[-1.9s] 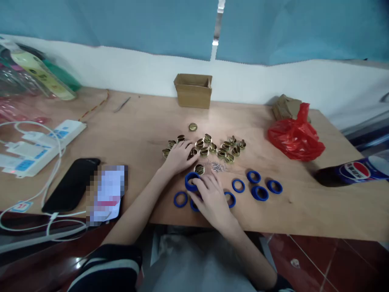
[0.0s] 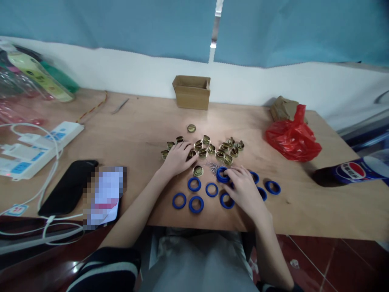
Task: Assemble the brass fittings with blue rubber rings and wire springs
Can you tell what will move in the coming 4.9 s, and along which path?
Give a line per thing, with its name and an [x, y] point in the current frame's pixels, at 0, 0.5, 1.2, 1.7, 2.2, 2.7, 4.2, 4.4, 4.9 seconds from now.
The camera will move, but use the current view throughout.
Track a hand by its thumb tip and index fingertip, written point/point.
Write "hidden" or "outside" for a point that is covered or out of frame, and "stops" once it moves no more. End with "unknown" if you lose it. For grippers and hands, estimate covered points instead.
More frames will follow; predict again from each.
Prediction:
blue rubber ring: [223, 174] [223, 177] [226, 175] [236, 170] stops
blue rubber ring: hidden [221, 180] [221, 179] [221, 179] [221, 179] [221, 179] [221, 179] [221, 179] [224, 171]
round brass fitting: [198, 170] [198, 170] [198, 170] [198, 170] [198, 170] [198, 170] [196, 150] [198, 153] [200, 164]
left hand: [197, 155]/[195, 149] [196, 155]/[195, 149] [197, 155]/[195, 149] [196, 156]/[195, 149] [196, 156]/[195, 149] [196, 154]/[196, 149] [200, 159]/[201, 149] [201, 161]/[202, 153] [205, 169]/[205, 161]
right hand: [225, 181]/[222, 177] [223, 187]/[221, 181] [226, 182]/[225, 181] [236, 174]/[237, 172] [255, 165]/[257, 165] [246, 151]/[245, 156] [232, 168]/[231, 168] [222, 186]/[219, 173] [223, 179]/[222, 165]

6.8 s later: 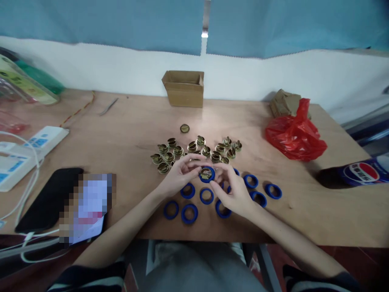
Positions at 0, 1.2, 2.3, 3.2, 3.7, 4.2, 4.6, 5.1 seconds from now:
blue rubber ring: [207, 174] [210, 174] [209, 172] [193, 158] [193, 159] [190, 158] [190, 159] [192, 161]
round brass fitting: [206, 174] [211, 176] [209, 173] [193, 155] [194, 158] [192, 156] [192, 157] [194, 159]
left hand: [204, 168]/[205, 159] [205, 181]/[209, 170] [204, 169]/[206, 168] [196, 160]/[189, 152] [197, 161]/[192, 155] [196, 159]/[190, 157] [196, 159]/[191, 158] [199, 162]/[192, 159]
right hand: [212, 181]/[212, 167] [216, 179]/[211, 168] [215, 176]/[213, 173] [217, 170]/[213, 169] [210, 171]/[210, 170] [211, 165]/[212, 170] [214, 163]/[214, 168] [214, 163]/[212, 168]

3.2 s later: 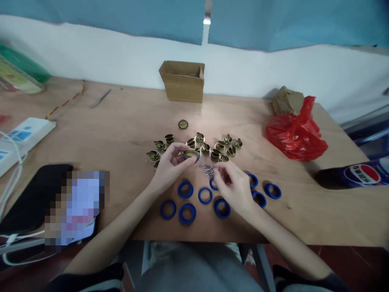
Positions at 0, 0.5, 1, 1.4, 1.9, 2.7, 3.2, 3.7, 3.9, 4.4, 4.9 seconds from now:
blue rubber ring: [191, 156] [192, 158] [189, 156] [189, 158] [191, 159] [195, 162] [197, 164] [198, 165] [199, 168] [199, 171] [201, 173]
round brass fitting: [191, 153] [193, 156] [191, 154] [191, 155] [193, 157] [198, 161] [200, 164] [200, 165] [201, 168] [201, 171] [201, 173]
left hand: [195, 158]/[188, 150] [197, 160]/[191, 153] [195, 157]/[188, 155] [196, 157]/[189, 156] [198, 161]/[191, 157] [203, 169]/[195, 159] [204, 171]/[197, 160] [205, 173]/[197, 160] [207, 178]/[199, 162] [208, 181]/[201, 163] [208, 183]/[204, 168]
right hand: [216, 169]/[213, 168] [208, 169]/[209, 169] [211, 163]/[211, 169] [214, 161]/[214, 166] [214, 161]/[212, 166] [212, 161]/[212, 165] [212, 161]/[211, 166] [217, 161]/[216, 166] [214, 165]/[212, 169] [214, 166]/[212, 171] [211, 168]/[210, 174]

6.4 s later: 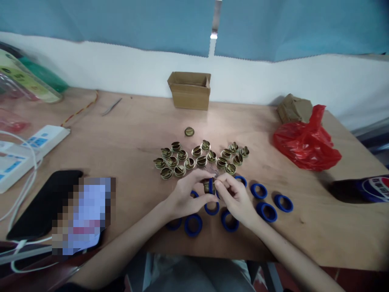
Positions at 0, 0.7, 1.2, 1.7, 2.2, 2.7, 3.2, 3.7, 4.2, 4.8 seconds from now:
blue rubber ring: [210, 186] [212, 189] [213, 190] [212, 192] [211, 182] [213, 185] [157, 142] [150, 156] [149, 157] [148, 159]
round brass fitting: [209, 186] [213, 188] [215, 189] [213, 191] [211, 182] [211, 186] [155, 145] hidden hidden [145, 157]
left hand: [216, 197]/[212, 178] [214, 180]/[214, 182] [215, 180]/[215, 184] [214, 181]/[214, 184] [209, 182]/[213, 175] [213, 193]/[213, 179] [162, 142]/[159, 138] [153, 157]/[153, 151] [175, 156]/[174, 150] [180, 171]/[179, 167]
right hand: [215, 182]/[218, 192] [214, 181]/[216, 193] [214, 182]/[219, 194] [214, 182]/[218, 195] [217, 183]/[216, 186] [214, 184]/[219, 181] [217, 181]/[218, 182] [213, 190]/[212, 192] [208, 193]/[206, 190] [195, 206]/[190, 188]

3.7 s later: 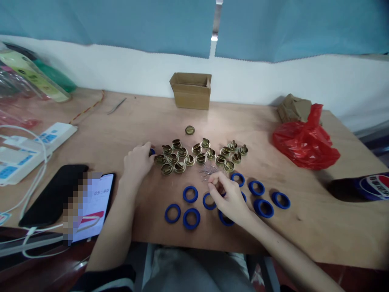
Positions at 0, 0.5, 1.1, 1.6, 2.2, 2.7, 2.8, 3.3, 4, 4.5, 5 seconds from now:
blue rubber ring: [190, 194] [190, 194] [190, 194] [190, 194] [191, 193] [191, 194] [190, 194] [206, 174] [210, 169] [209, 168] [210, 172]
round brass fitting: [179, 166] [179, 166] [179, 165] [191, 163] [196, 164] [195, 161] [194, 160] [198, 164] [211, 169] [209, 169] [210, 173]
left hand: [155, 154]/[154, 148] [175, 153]/[174, 147] [180, 167]/[180, 163] [191, 168]/[194, 160] [199, 169]/[201, 160] [198, 164]/[198, 156] [197, 163]/[197, 155] [203, 170]/[202, 159] [206, 178]/[213, 163] [205, 171]/[211, 159] [206, 172]/[213, 161]
right hand: [211, 185]/[210, 187] [206, 189]/[204, 185] [194, 201]/[190, 183] [192, 201]/[187, 190] [198, 196]/[189, 190] [193, 203]/[191, 201] [193, 202]/[192, 201] [210, 186]/[205, 181] [212, 180]/[217, 162] [213, 179]/[217, 161] [218, 173]/[212, 173]

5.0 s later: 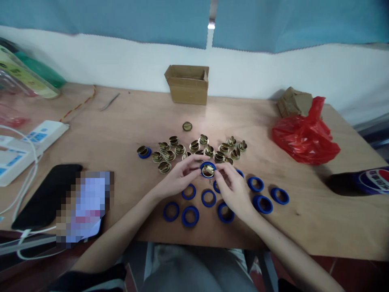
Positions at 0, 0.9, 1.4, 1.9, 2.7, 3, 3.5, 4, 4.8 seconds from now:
blue rubber ring: [208, 170] [208, 172] [209, 171] [207, 170] [204, 166] [201, 161] stops
round brass fitting: [208, 170] [208, 173] [209, 170] [207, 171] [206, 165] [201, 161] stops
left hand: [204, 170]/[211, 158] [206, 168]/[210, 168] [208, 180]/[213, 164] [207, 180]/[211, 166] [206, 174]/[208, 161] [203, 169]/[203, 158] stops
right hand: [216, 171]/[210, 170] [216, 169]/[213, 171] [215, 169]/[213, 165] [214, 171]/[211, 173] [214, 175]/[207, 173] [217, 170]/[215, 167] [215, 170]/[212, 161] stops

